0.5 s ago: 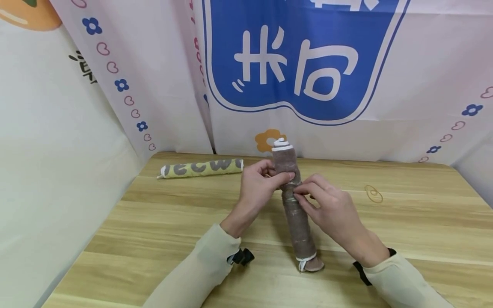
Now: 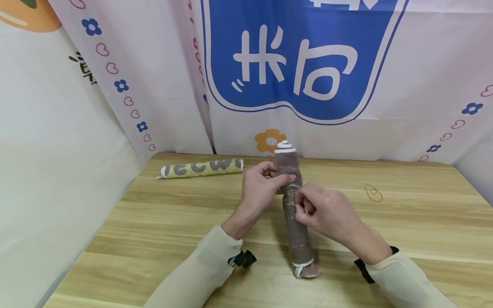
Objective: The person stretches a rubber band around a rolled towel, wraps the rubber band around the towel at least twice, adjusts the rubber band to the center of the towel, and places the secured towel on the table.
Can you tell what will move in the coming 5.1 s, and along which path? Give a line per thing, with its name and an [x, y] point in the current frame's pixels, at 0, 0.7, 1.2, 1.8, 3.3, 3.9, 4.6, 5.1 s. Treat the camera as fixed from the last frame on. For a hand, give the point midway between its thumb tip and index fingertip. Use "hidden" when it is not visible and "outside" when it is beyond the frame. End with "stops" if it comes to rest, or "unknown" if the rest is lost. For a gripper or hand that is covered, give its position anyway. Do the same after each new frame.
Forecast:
rolled brown towel: [293, 209] [295, 198] [294, 201] [289, 205] [292, 194] [298, 186] [305, 181] [314, 175]
thin yellow rubber band: [292, 192] [295, 186] [294, 187] [288, 188] [290, 183] [295, 181] [303, 177] [309, 172]
left hand: [281, 176] [281, 169] [286, 171] [280, 175] [273, 165] [273, 161] [275, 161] [267, 164]
right hand: [293, 205] [294, 189] [290, 189] [284, 192] [285, 190] [291, 188] [299, 183] [308, 178]

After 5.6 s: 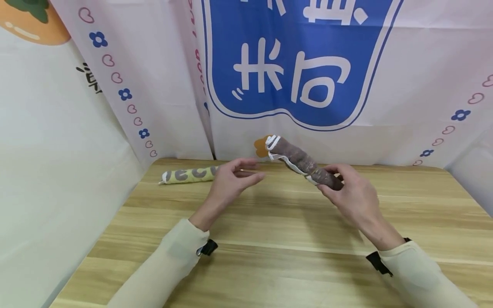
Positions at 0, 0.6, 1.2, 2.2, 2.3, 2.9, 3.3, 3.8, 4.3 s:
rolled brown towel: [322, 175] [338, 165] [354, 161] [369, 159] [371, 160] [382, 163] [384, 167] [386, 170] [384, 172]
thin yellow rubber band: [315, 172] [330, 161] [345, 159] [361, 157] [363, 158] [373, 162] [377, 167] stops
left hand: [254, 169] [237, 165] [223, 157] [213, 162] [211, 164] [204, 167] [203, 169] [203, 172] [202, 174]
right hand: [315, 178] [333, 167] [348, 163] [363, 161] [365, 162] [374, 164] [376, 168] stops

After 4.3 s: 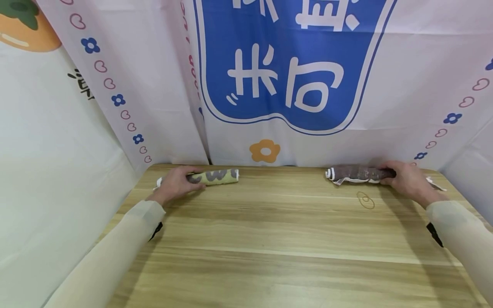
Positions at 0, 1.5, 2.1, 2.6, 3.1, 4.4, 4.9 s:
rolled yellow and gray towel: [199, 178] [198, 181] [203, 177] [207, 179] [212, 182] [231, 189] [241, 193]
thin yellow rubber band: [365, 200] [365, 200] [365, 200] [365, 200] [362, 198] [340, 195] [321, 192]
left hand: [197, 178] [196, 180] [206, 176] [211, 177] [219, 179] [237, 185] [243, 191]
right hand: [371, 175] [371, 174] [359, 188] [357, 193] [358, 194] [336, 191] [321, 186]

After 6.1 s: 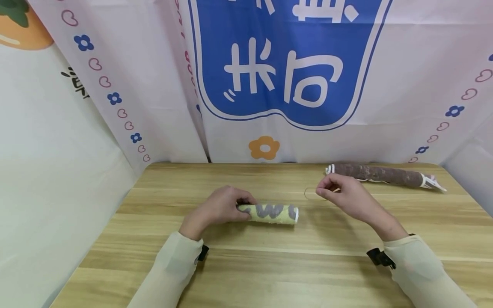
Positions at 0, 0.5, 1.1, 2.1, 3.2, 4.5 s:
rolled yellow and gray towel: [246, 211] [249, 216] [252, 217] [249, 219] [270, 206] [269, 203]
thin yellow rubber band: [312, 193] [312, 195] [310, 197] [307, 198] [305, 195] [297, 199]
left hand: [247, 212] [248, 216] [258, 218] [271, 220] [282, 205] [286, 200]
right hand: [310, 191] [307, 193] [305, 194] [302, 196] [301, 192] [295, 201]

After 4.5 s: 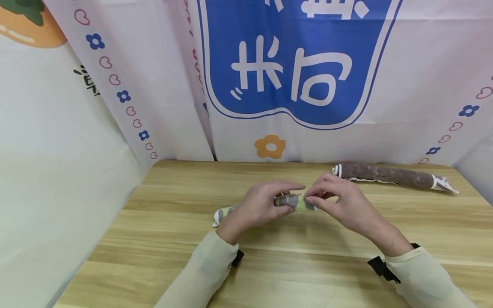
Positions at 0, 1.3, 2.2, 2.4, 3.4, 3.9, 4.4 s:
rolled yellow and gray towel: [275, 202] [269, 187] [266, 184] [266, 186] [270, 198] stops
thin yellow rubber band: [303, 198] [307, 182] [293, 184] [292, 184] [296, 185] [293, 188] [289, 189]
left hand: [292, 199] [280, 185] [277, 175] stops
right hand: [301, 200] [307, 186] [294, 203] [292, 208] [293, 201] [288, 213] [284, 216]

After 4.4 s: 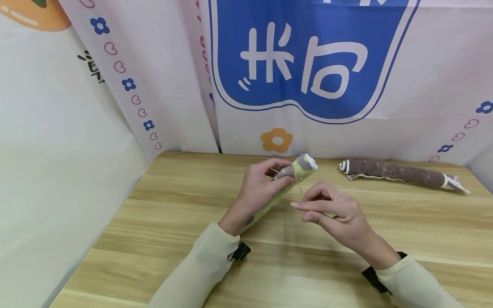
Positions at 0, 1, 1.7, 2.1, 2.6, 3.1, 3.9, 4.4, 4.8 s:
rolled yellow and gray towel: [275, 195] [274, 193] [281, 184] [280, 184] [282, 185] [284, 191] stops
thin yellow rubber band: [299, 185] [301, 181] [309, 182] [307, 183] [308, 185] [309, 191] [311, 198] stops
left hand: [286, 173] [281, 165] [296, 177] [296, 179] [297, 182] [298, 191] [300, 195] [304, 197] [301, 193]
right hand: [293, 212] [304, 182] [307, 180] [308, 181] [309, 180] [305, 183] [297, 197] stops

